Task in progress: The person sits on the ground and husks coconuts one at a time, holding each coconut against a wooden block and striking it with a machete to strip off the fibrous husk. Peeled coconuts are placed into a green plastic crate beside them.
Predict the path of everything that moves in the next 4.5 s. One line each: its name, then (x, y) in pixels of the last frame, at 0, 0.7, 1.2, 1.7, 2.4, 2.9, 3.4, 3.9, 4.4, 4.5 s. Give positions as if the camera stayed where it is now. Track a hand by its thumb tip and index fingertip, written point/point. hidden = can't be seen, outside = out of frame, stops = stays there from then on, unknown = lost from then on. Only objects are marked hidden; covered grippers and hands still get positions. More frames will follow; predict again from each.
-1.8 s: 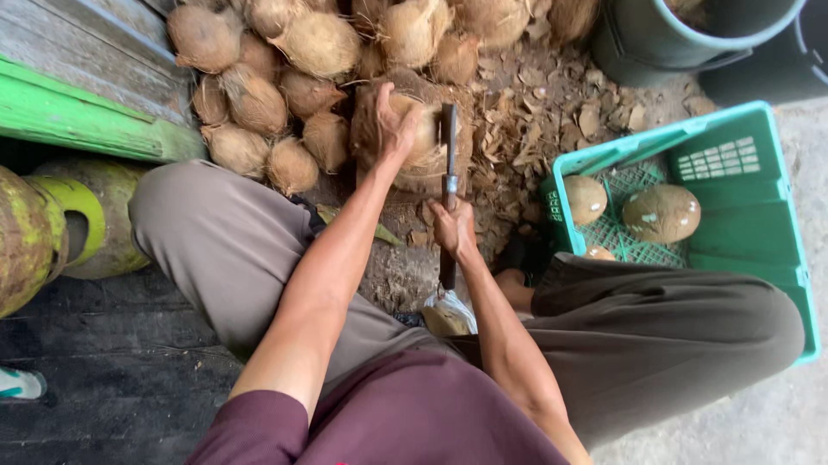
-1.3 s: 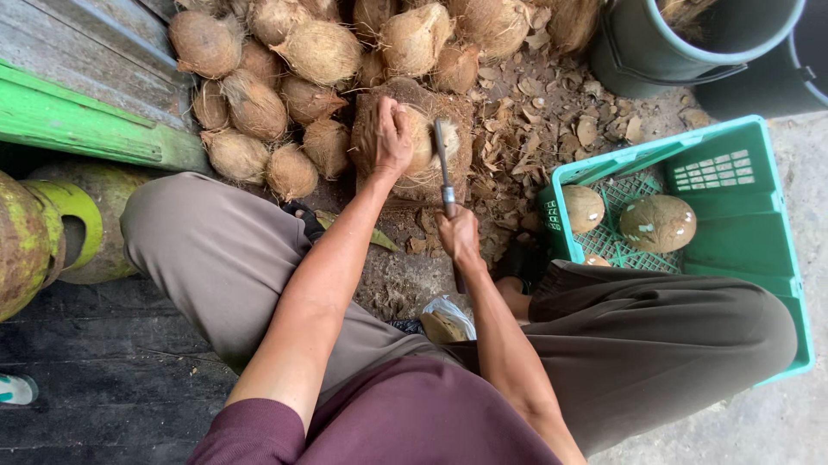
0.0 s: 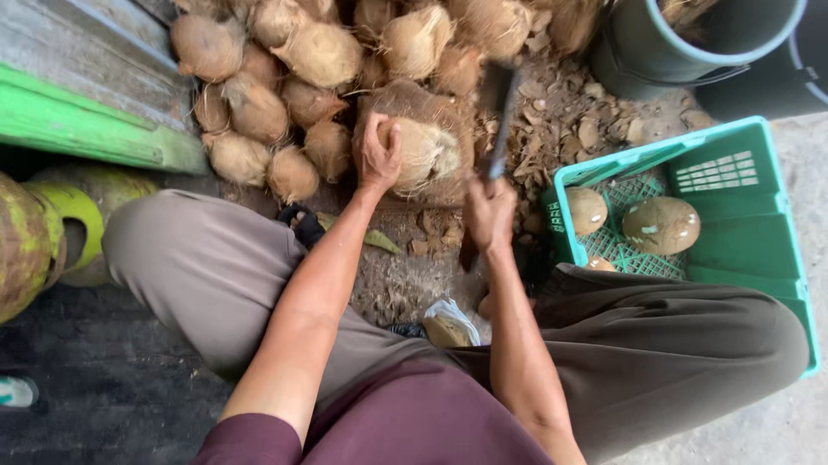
machete with wooden handle: (493, 169) (474, 181) (439, 197) (447, 199) (460, 152) (450, 171) (443, 164) stops
brown fibrous coconut: (417, 154) (410, 156) (400, 158) (403, 155) (388, 153) (390, 154) (386, 151) (392, 139) (396, 135) (396, 133)
tuft of coconut husk fibre: hidden hidden hidden hidden (430, 144) (430, 144) (424, 155) (419, 163) (403, 204) (408, 204)
left hand: (397, 122)/(388, 122) (398, 120)/(389, 122) (395, 119)/(386, 116) (387, 112)/(375, 125) (359, 118)/(366, 137) (362, 116)/(371, 137) (362, 105)/(366, 133) (414, 130)/(399, 104) (419, 116)/(391, 94) (423, 143)/(396, 92)
right hand: (470, 177)/(477, 202) (448, 192)/(453, 211) (433, 200)/(437, 217) (430, 203)/(435, 213) (443, 172)/(452, 187) (442, 194)/(464, 164) (426, 152)/(422, 141) (409, 171)/(425, 173) (401, 217)/(419, 210) (403, 215)/(425, 221)

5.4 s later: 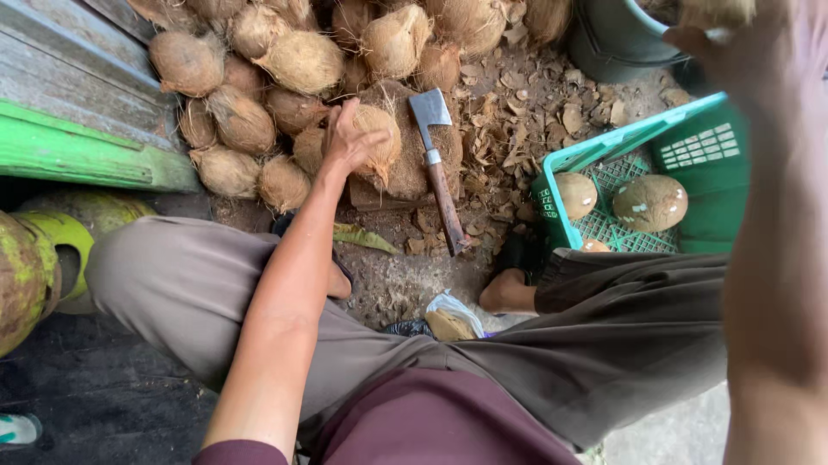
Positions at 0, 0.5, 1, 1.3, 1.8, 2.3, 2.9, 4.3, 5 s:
machete with wooden handle: (435, 163) (436, 161) (513, 124) (450, 184) (452, 184) (470, 142) (450, 142) (440, 149) (442, 150)
brown fibrous coconut: (370, 139) (387, 153) (395, 151) (398, 152) (397, 155) (388, 158) (394, 164) stops
tuft of coconut husk fibre: (712, 13) outside stops
left hand: (388, 133)/(354, 98) (389, 124)/(334, 129) (386, 107)/(381, 123) (384, 111)/(382, 131) (390, 97)/(382, 114) (368, 126)/(370, 134) (372, 134)/(374, 134) (376, 128)/(383, 129) (373, 127)/(380, 128)
right hand: (682, 49)/(714, 17) (436, 196)/(452, 175) (488, 168)/(492, 155) (444, 203)/(453, 205) (437, 196)/(447, 204) (461, 168)/(472, 168) (455, 171)/(465, 133) (423, 187)/(430, 178) (502, 196)/(486, 184)

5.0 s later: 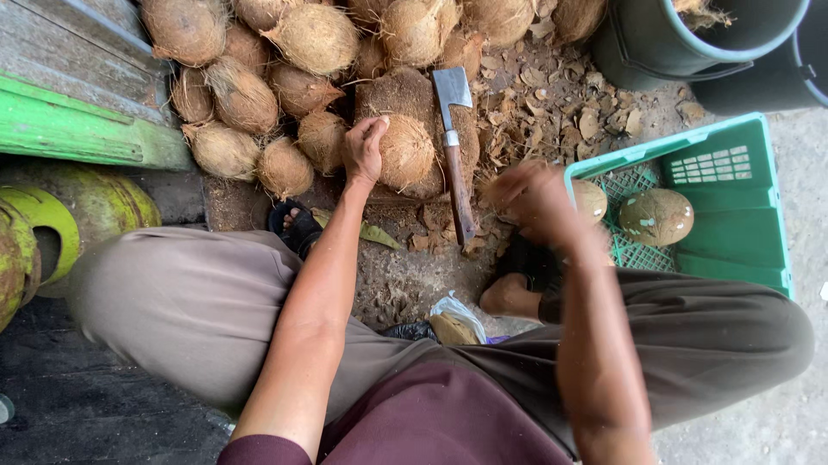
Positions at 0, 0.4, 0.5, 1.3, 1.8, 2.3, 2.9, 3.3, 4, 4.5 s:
machete with wooden handle: (452, 145) (452, 145) (452, 145) (507, 166) (521, 166) (500, 179) (460, 177) (459, 184) (453, 181) (463, 174)
brown fibrous coconut: (401, 151) (405, 152) (405, 153) (411, 141) (414, 138) (415, 138) (415, 139) (410, 141) (403, 142) (400, 141)
left hand: (381, 114)/(387, 116) (391, 116)/(390, 120) (389, 117)/(388, 120) (401, 92)/(403, 108) (399, 86)/(398, 118) (401, 92)/(403, 120) (404, 91)/(402, 116) (403, 93)/(402, 119) (394, 92)/(391, 123) (385, 91)/(388, 121)
right hand: (513, 201)/(497, 187) (651, 77)/(628, 66) (465, 170)/(487, 158) (485, 200)/(492, 194) (488, 194)/(490, 191) (470, 193)/(476, 188) (447, 191)/(454, 202) (451, 191)/(454, 205) (441, 190)/(449, 210) (445, 184)/(451, 202)

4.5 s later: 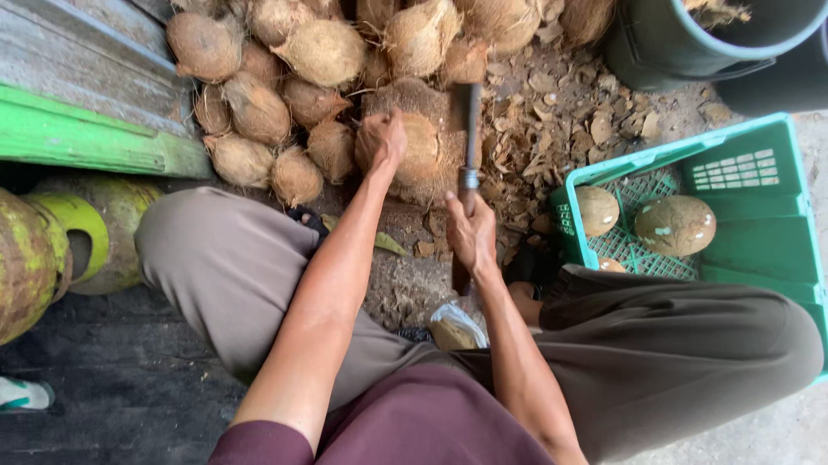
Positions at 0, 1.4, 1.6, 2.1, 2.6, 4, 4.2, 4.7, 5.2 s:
machete with wooden handle: (468, 180) (465, 176) (507, 174) (454, 182) (456, 189) (448, 199) (449, 200) (547, 183) (462, 187)
left hand: (394, 99)/(397, 128) (400, 97)/(401, 124) (398, 107)/(401, 131) (397, 111)/(403, 130) (403, 115)/(405, 137) (405, 124)/(379, 119) (392, 119)/(360, 129) (406, 128)/(386, 108) (393, 92)/(396, 110)
right hand: (449, 190)/(456, 207) (447, 195)/(455, 214) (467, 187)/(469, 209) (446, 196)/(451, 208) (438, 202)/(447, 221) (430, 209)/(439, 227) (433, 209)/(441, 226) (520, 187)/(524, 200) (450, 194)/(457, 206)

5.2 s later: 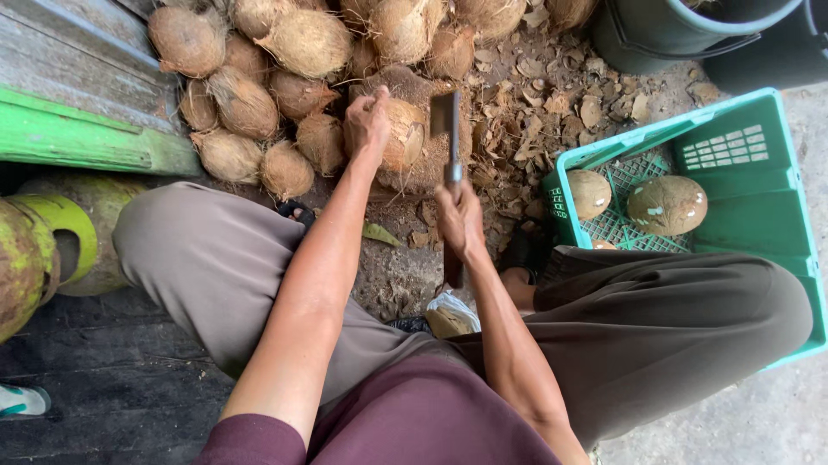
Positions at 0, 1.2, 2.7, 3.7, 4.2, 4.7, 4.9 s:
machete with wooden handle: (454, 176) (450, 165) (485, 154) (454, 173) (443, 181) (488, 155) (454, 175)
left hand: (382, 83)/(385, 101) (381, 93)/(382, 104) (387, 89)/(384, 114) (388, 91)/(385, 112) (412, 100)/(389, 113) (416, 106)/(392, 95) (406, 93)/(391, 98)
right hand: (442, 183)/(450, 195) (431, 174)/(437, 190) (457, 167)/(460, 185) (435, 179)/(444, 197) (428, 187)/(443, 204) (466, 167)/(468, 178) (440, 175)/(447, 197)

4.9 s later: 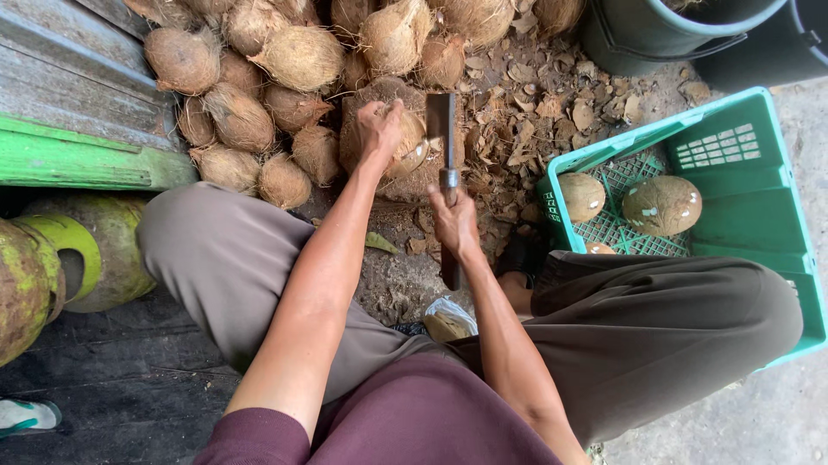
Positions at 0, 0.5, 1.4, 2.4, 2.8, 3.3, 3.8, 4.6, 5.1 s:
machete with wooden handle: (449, 181) (444, 176) (451, 173) (444, 188) (433, 191) (488, 166) (460, 178) stops
left hand: (399, 101)/(385, 106) (389, 102)/(381, 109) (380, 108)/(376, 116) (374, 107)/(363, 111) (350, 122)/(359, 131) (399, 103)/(398, 125) (401, 90)/(395, 116) (400, 105)/(401, 127) (411, 101)/(394, 102)
right hand: (436, 182)/(443, 203) (426, 183)/(435, 203) (435, 180)/(442, 202) (428, 195)/(442, 214) (418, 199)/(427, 218) (464, 176)/(468, 199) (437, 186)/(442, 204) (443, 189)/(442, 200) (434, 190)/(446, 209)

